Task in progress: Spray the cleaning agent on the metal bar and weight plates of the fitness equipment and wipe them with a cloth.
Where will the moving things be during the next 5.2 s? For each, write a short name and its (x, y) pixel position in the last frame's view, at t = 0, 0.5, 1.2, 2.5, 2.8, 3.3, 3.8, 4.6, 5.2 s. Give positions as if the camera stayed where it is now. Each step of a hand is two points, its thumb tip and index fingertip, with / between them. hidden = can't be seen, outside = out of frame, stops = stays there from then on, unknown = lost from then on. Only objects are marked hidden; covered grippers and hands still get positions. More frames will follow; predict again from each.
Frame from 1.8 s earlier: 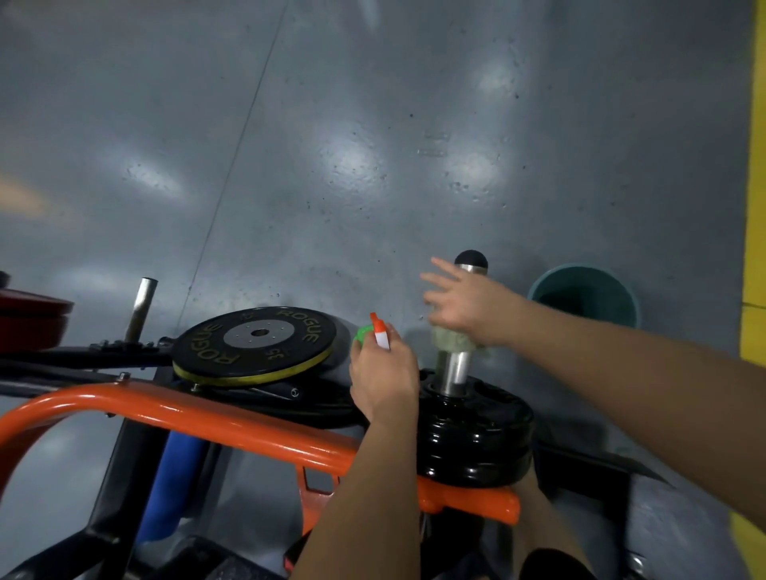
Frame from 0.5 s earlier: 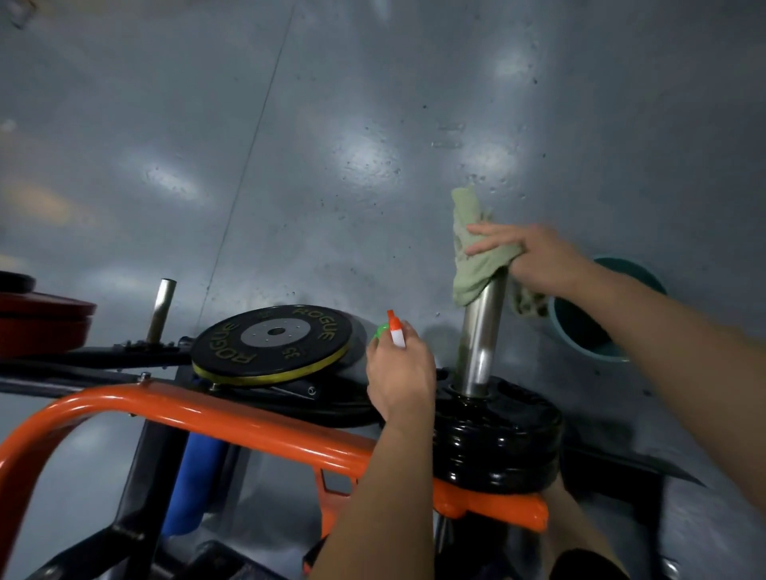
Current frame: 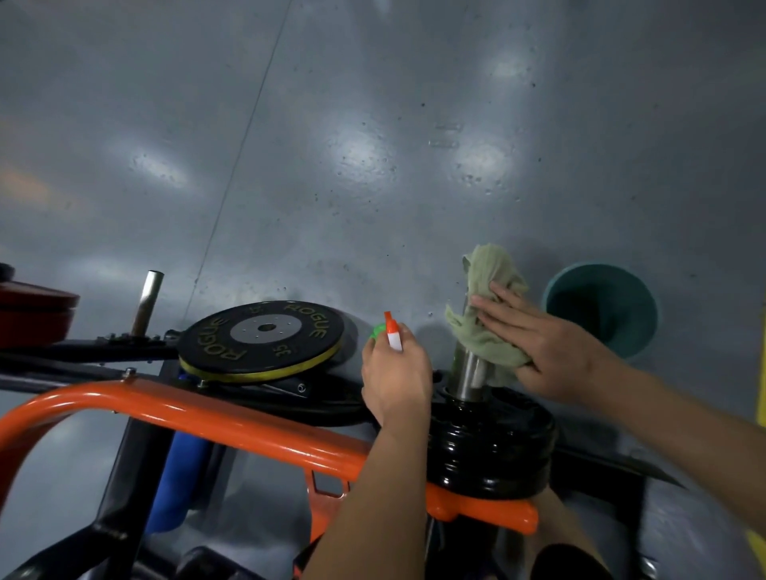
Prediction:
light green cloth: (488, 305) (476, 265) (503, 284) (467, 339) (467, 309) (452, 267) (466, 279) (488, 308) (474, 282)
left hand: (396, 323)/(407, 343) (396, 324)/(406, 339) (392, 320)/(407, 340) (389, 320)/(394, 328) (391, 322)/(392, 329) (399, 328)/(397, 330) (396, 327)/(401, 333) (396, 326)/(403, 332) (404, 325)/(399, 325)
right hand: (517, 350)/(482, 309) (447, 265)/(461, 269) (470, 324)/(501, 335) (451, 374)/(446, 367) (453, 290)/(455, 288) (453, 278)/(468, 265) (449, 246)/(457, 259) (434, 370)/(449, 371) (454, 239)/(471, 234)

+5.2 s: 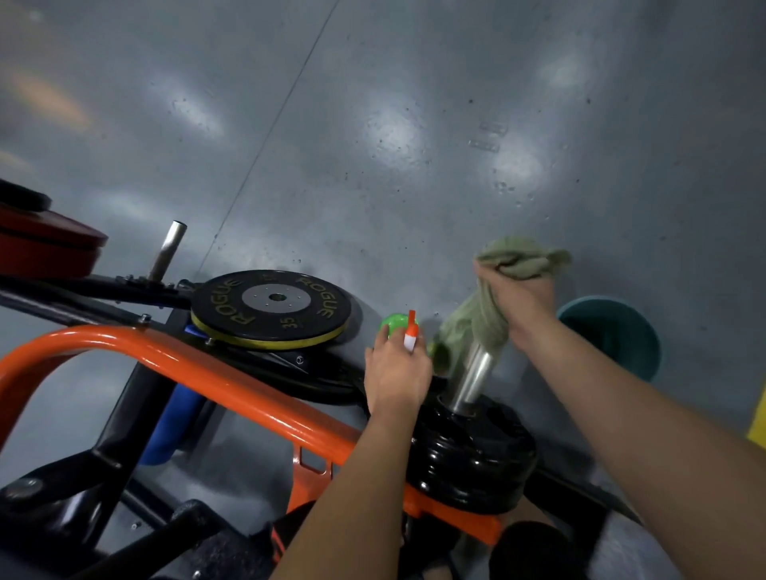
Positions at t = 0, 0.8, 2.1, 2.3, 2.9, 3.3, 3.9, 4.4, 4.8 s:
green spray bottle with white and orange nozzle: (403, 331) (338, 354) hidden hidden hidden hidden hidden outside outside
light green cloth: (488, 305) (391, 392) hidden hidden hidden hidden hidden hidden hidden
left hand: (413, 333)/(407, 330) (351, 322)/(362, 353) unknown
right hand: (478, 260)/(495, 257) (387, 383)/(369, 338) unknown

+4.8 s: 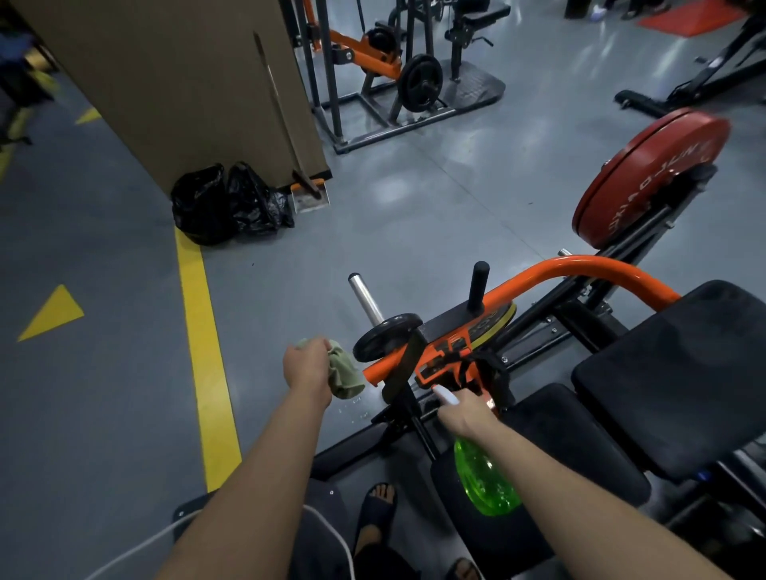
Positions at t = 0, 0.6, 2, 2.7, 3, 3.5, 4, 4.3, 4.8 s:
green spray bottle with white and orange nozzle: (479, 460) (427, 363) (431, 224) (433, 222) (432, 244) (450, 246) (458, 255) (466, 252) (434, 256)
light green cloth: (341, 371) (344, 381) (471, 268) (485, 255) (499, 261) (493, 272) (493, 291) (487, 293) (485, 272)
left hand: (326, 352)/(326, 351) (355, 326)/(362, 329) (450, 225)/(443, 225) (444, 228)/(442, 223) (435, 243)/(438, 238) (483, 266)/(461, 249) (475, 275)/(460, 256) (474, 274)/(472, 258) (444, 274)/(440, 259)
right hand: (447, 414)/(443, 412) (401, 326)/(401, 333) (537, 249)/(536, 274) (523, 214)/(524, 243) (510, 229)/(511, 250) (494, 243)/(499, 256) (517, 279)/(506, 274) (485, 279)/(484, 272) (486, 252)/(495, 262)

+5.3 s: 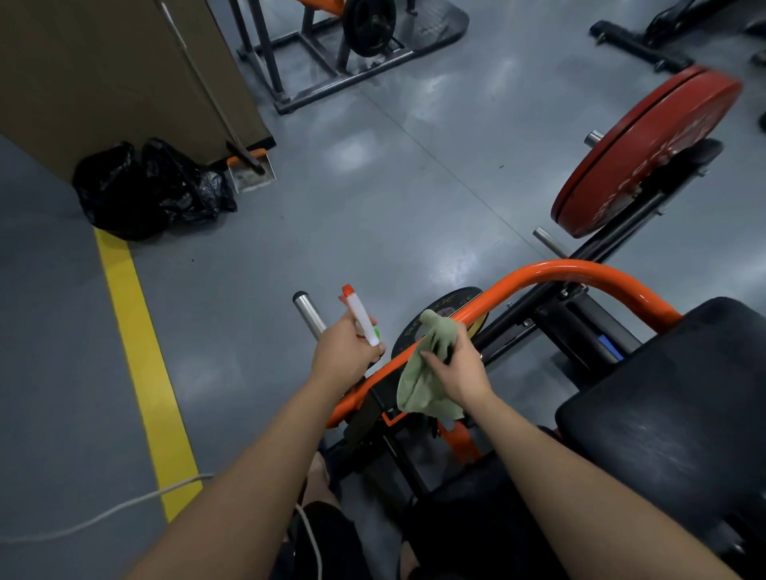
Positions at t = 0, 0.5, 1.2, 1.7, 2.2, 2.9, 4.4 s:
green spray bottle with white and orange nozzle: (365, 324) (359, 338) (366, 336) (353, 327) (354, 342) (359, 339) (305, 397)
light green cloth: (429, 373) (433, 372) (444, 324) (438, 350) (436, 340) (431, 341) (434, 356)
left hand: (383, 346)/(374, 325) (382, 348)/(370, 336) (379, 346)/(378, 336) (364, 325)/(361, 317) (367, 345)/(364, 336) (369, 344)/(370, 335) (315, 372)/(311, 388)
right hand: (426, 350)/(437, 327) (431, 361)/(434, 344) (459, 323)/(441, 313) (443, 364)/(433, 332) (428, 340)/(426, 335) (421, 353)/(427, 335) (403, 403)/(399, 360)

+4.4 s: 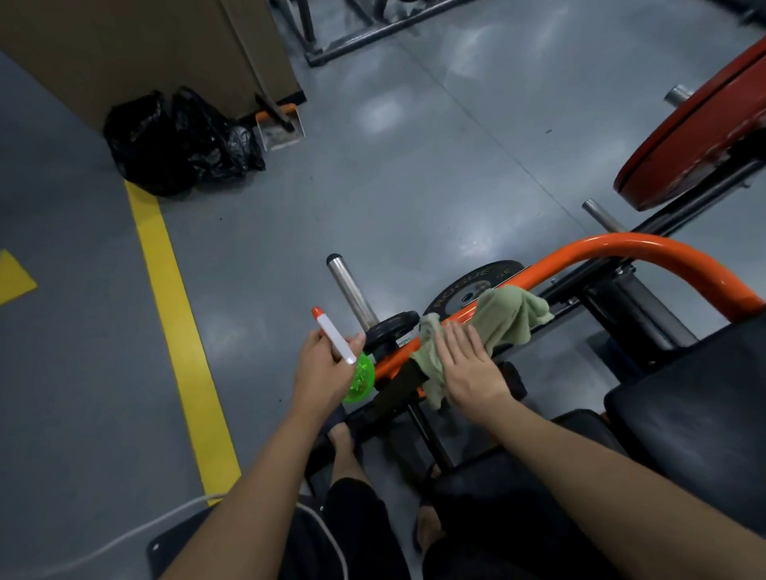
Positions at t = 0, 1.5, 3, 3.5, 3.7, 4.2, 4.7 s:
green spray bottle with white and orange nozzle: (349, 361) (322, 376) (357, 355) (348, 355) (345, 352) (310, 368) (318, 371)
light green cloth: (485, 329) (471, 325) (478, 333) (482, 327) (477, 329) (422, 377) (397, 388)
left hand: (361, 336)/(356, 352) (334, 351)/(328, 364) (372, 334)/(361, 348) (363, 335)/(354, 347) (357, 333)/(351, 346) (317, 351)/(310, 362) (326, 355)/(321, 364)
right hand: (447, 375)/(444, 330) (442, 385)/(443, 336) (451, 378)/(421, 336) (459, 364)/(441, 330) (456, 382)/(434, 337) (393, 412)/(405, 413) (378, 415)/(369, 403)

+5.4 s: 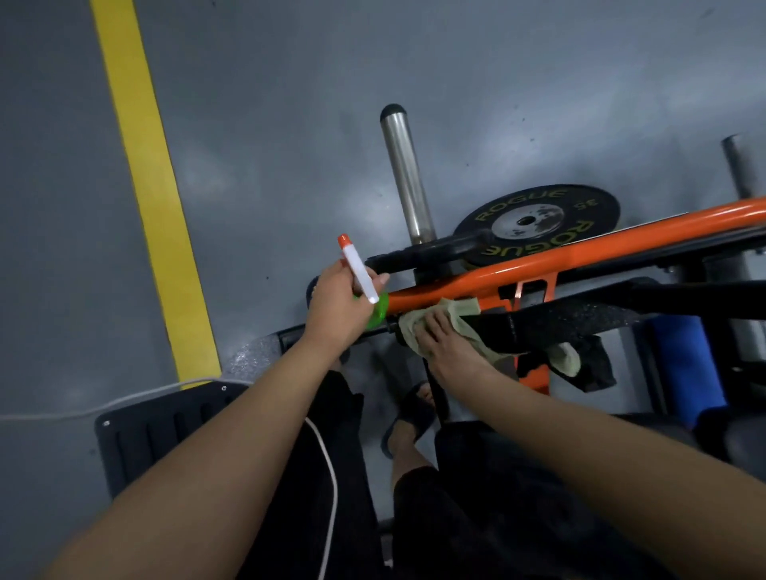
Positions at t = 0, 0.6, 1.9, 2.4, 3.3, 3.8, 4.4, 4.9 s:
green spray bottle with white and orange nozzle: (370, 293) (399, 288) (418, 324) (431, 301) (365, 292) (373, 288) (388, 297) (469, 288)
light green cloth: (452, 328) (481, 337) (595, 313) (570, 298) (442, 322) (441, 345) (422, 331) (523, 335)
left hand: (385, 275)/(372, 288) (420, 272)/(405, 281) (438, 307)/(428, 308) (451, 271)/(437, 279) (363, 262)/(360, 267) (383, 263)/(377, 268) (398, 272)/(395, 278) (497, 268)/(477, 279)
right hand: (431, 363)/(419, 336) (462, 370)/(456, 332) (574, 319)/(649, 320) (600, 276)/(568, 270) (422, 328)/(441, 320) (430, 383)/(434, 384) (412, 353)/(415, 315) (598, 364)/(596, 305)

